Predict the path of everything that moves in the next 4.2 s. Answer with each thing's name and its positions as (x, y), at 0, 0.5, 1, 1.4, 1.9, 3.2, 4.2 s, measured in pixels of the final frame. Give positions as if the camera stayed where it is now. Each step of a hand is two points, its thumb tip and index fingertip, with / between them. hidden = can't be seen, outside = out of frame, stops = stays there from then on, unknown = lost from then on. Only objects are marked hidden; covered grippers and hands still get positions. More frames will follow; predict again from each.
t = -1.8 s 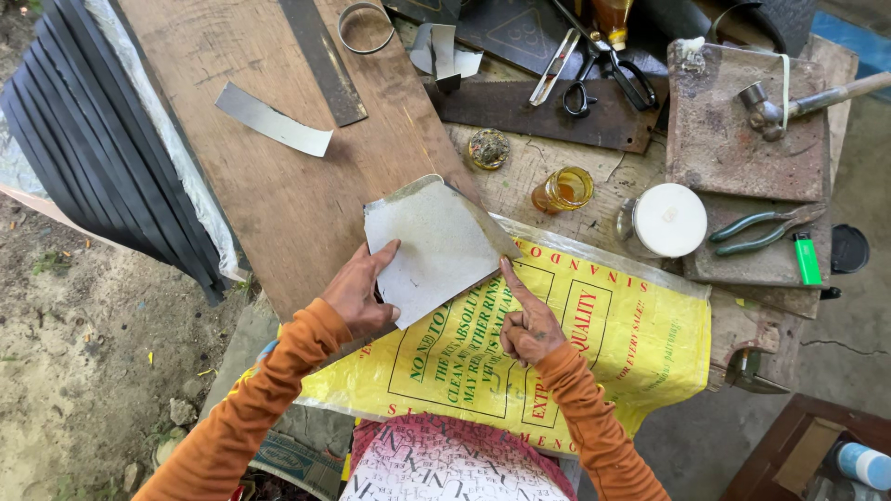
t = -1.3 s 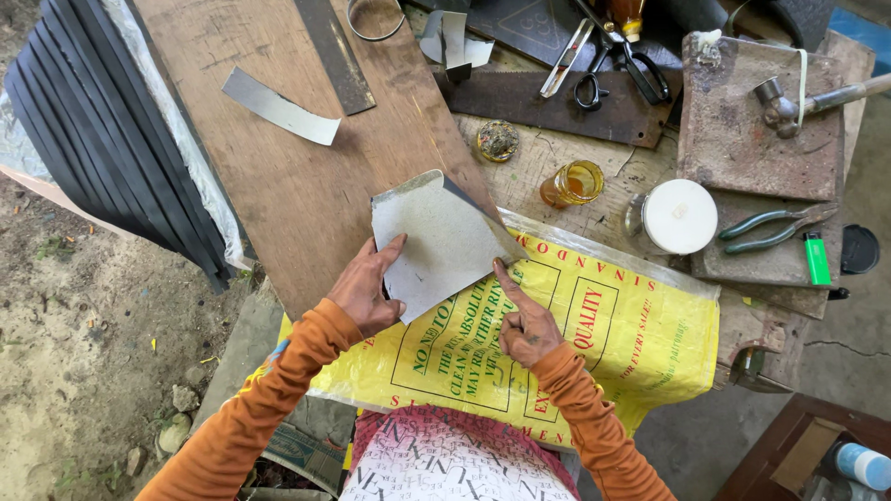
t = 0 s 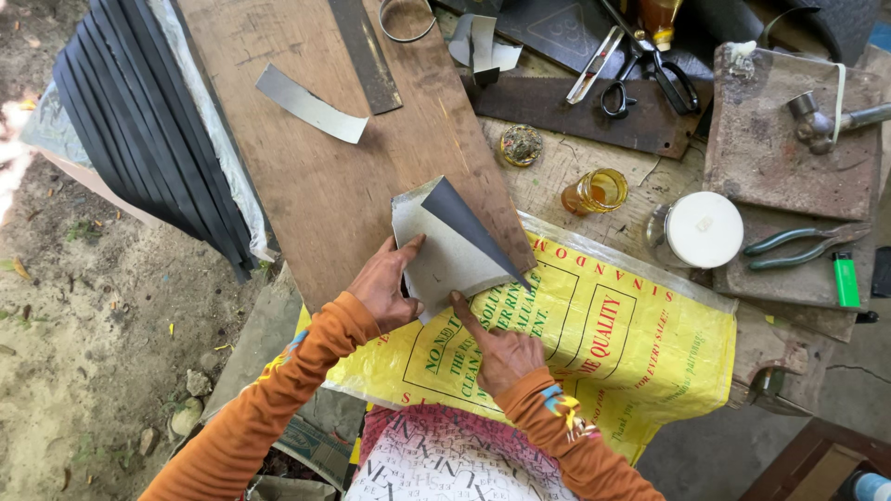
square leather piece, black with pale grey backing: (451, 248) (452, 248) (450, 248) (464, 243) (461, 244) (465, 239) (486, 234)
left hand: (416, 304)/(421, 234) (420, 301)/(421, 231) (417, 301)/(419, 233) (420, 301)/(423, 236) (435, 280)/(429, 228) (405, 205)/(414, 194) (446, 286)/(456, 227)
right hand: (485, 369)/(446, 304) (471, 369)/(440, 305) (491, 371)/(457, 301) (547, 334)/(528, 261) (522, 355)/(489, 291) (504, 276)/(560, 233) (629, 221)/(610, 180)

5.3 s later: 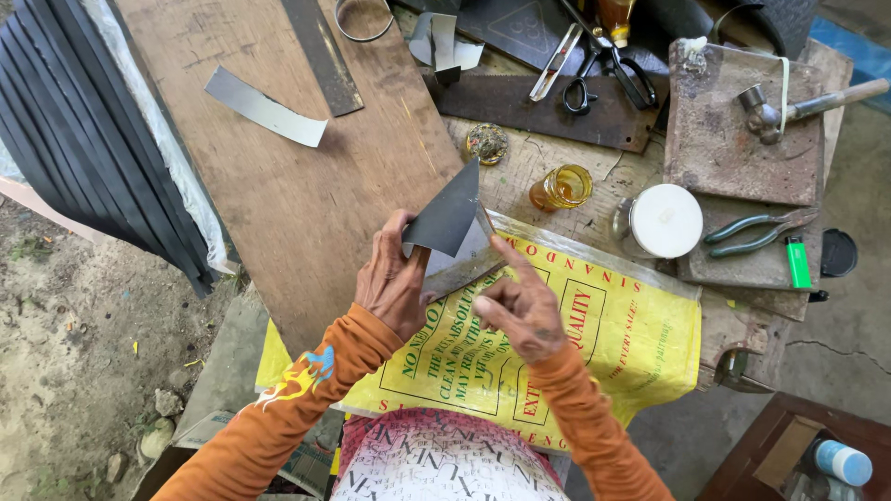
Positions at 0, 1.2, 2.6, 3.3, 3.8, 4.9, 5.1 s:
left hand: (422, 294)/(429, 234) (399, 283)/(422, 225) (390, 285)/(416, 223) (409, 273)/(425, 242) (410, 273)/(427, 243) (404, 291)/(424, 223) (411, 292)/(422, 220)
right hand: (483, 306)/(499, 243) (431, 338)/(430, 309) (456, 349)/(423, 302) (598, 228)/(567, 191) (619, 221)/(588, 204) (478, 310)/(464, 263) (507, 291)/(492, 225)

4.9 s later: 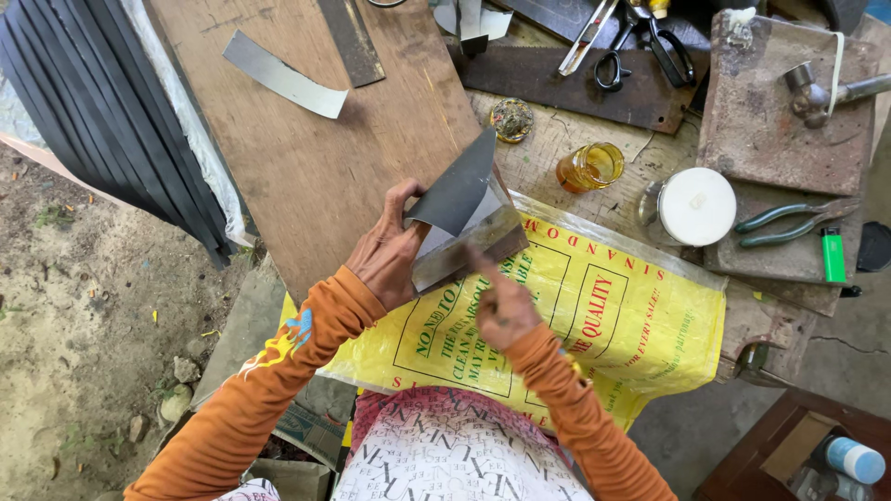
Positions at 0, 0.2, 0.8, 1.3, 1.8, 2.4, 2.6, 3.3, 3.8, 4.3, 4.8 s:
square leather piece, black with pale grey backing: (461, 212) (459, 211) (462, 209) (459, 190) (467, 174) (479, 175) (476, 174) (477, 198) (464, 221) stops
left hand: (416, 275)/(438, 206) (423, 277)/(436, 204) (416, 272)/(438, 199) (400, 250)/(424, 202) (441, 223)/(429, 197) (433, 221)/(431, 206) (438, 222)/(438, 187) (425, 228)/(432, 198) (436, 300)/(435, 220) (438, 300)/(433, 245) (442, 296)/(428, 224)
right hand: (491, 296)/(479, 249) (522, 278)/(509, 209) (480, 321)/(450, 247) (471, 325)/(453, 249) (495, 292)/(479, 220) (508, 281)/(476, 212) (493, 294)/(453, 234) (501, 307)/(465, 245) (512, 330)/(489, 260) (537, 302)/(527, 319) (524, 257)/(555, 209)

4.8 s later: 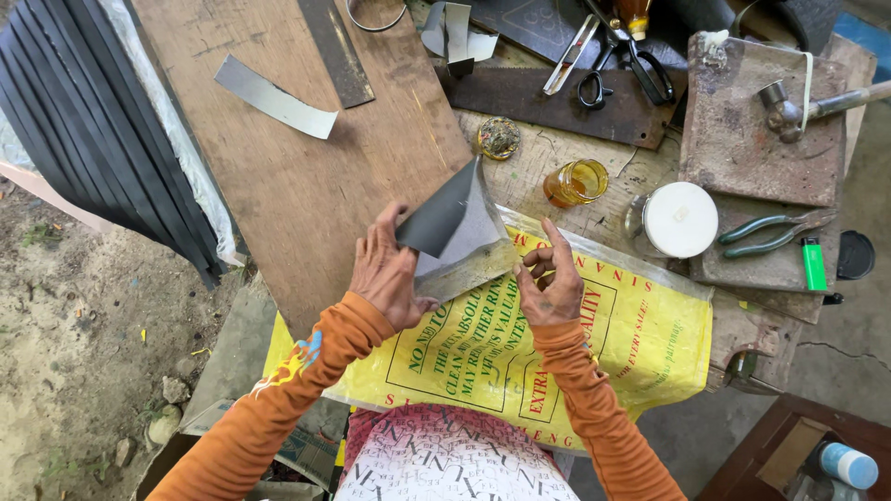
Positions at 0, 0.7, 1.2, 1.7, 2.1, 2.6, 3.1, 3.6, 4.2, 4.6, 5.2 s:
left hand: (433, 306)/(418, 235) (417, 287)/(408, 184) (430, 310)/(420, 230) (429, 316)/(404, 229) (432, 311)/(411, 227) (435, 311)/(418, 228) (435, 311)/(422, 231) (433, 312)/(419, 230) (416, 302)/(412, 234) (402, 282)/(417, 235) (395, 274)/(414, 232)
right hand: (514, 267)/(543, 219) (512, 268)/(543, 213) (509, 274)/(550, 221) (505, 290)/(552, 230) (535, 281)/(576, 219) (599, 229)/(577, 192) (627, 227)/(613, 214) (488, 310)/(508, 249) (461, 347)/(445, 278) (447, 359)/(425, 290) (512, 306)/(512, 232)

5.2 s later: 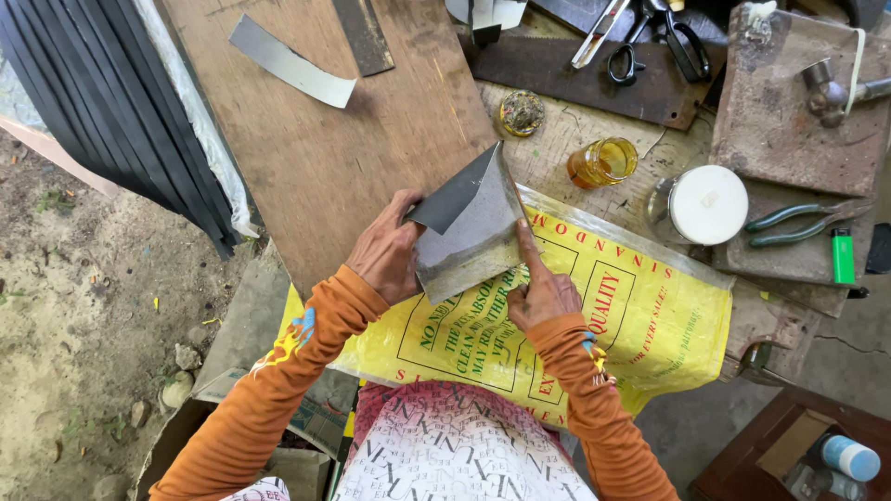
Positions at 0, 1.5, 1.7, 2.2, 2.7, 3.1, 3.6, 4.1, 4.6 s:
square leather piece, black with pale grey backing: (471, 224) (473, 195) (464, 197) (466, 201) (446, 202) (450, 211) (460, 219) (458, 214) (471, 209)
left hand: (410, 254)/(431, 211) (395, 202)/(434, 151) (391, 221)/(440, 163) (397, 228)/(433, 167) (407, 240)/(410, 170) (435, 247)/(415, 218) (409, 251)/(444, 189) (396, 251)/(457, 157) (409, 239)/(487, 160)
right hand: (526, 291)/(530, 215) (535, 295)/(524, 223) (530, 255)/(517, 186) (536, 290)/(506, 220) (627, 200)/(610, 184) (524, 255)/(554, 208) (540, 233)/(566, 184) (650, 193)/(627, 157) (644, 193)/(610, 163)

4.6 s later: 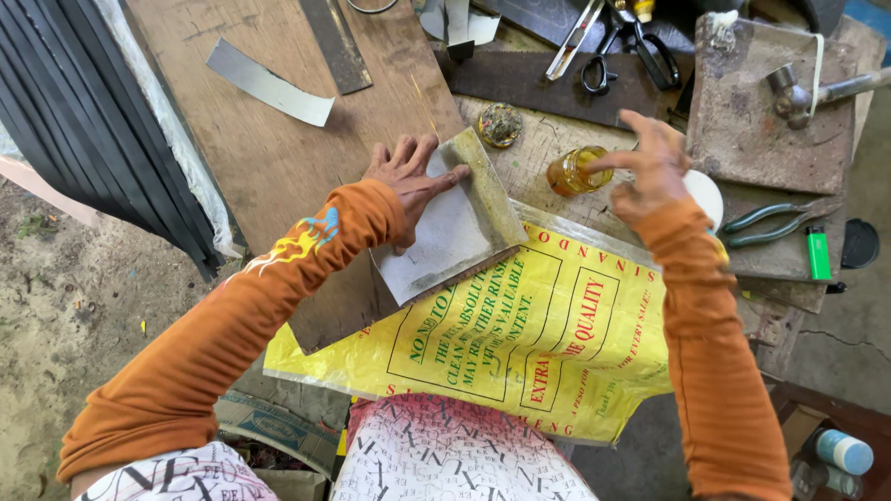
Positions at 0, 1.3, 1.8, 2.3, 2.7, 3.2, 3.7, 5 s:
left hand: (391, 253)/(465, 171) (395, 265)/(467, 183) (394, 259)/(466, 181) (387, 255)/(461, 183) (388, 258)/(460, 185) (388, 245)/(459, 183) (393, 240)/(458, 187) (385, 245)/(466, 189)
right hand: (621, 197)/(587, 169) (485, 325)/(466, 258) (473, 326)/(443, 268) (499, 317)/(480, 246) (513, 330)/(486, 264) (461, 336)/(424, 269) (504, 314)/(487, 238) (624, 189)/(585, 172)

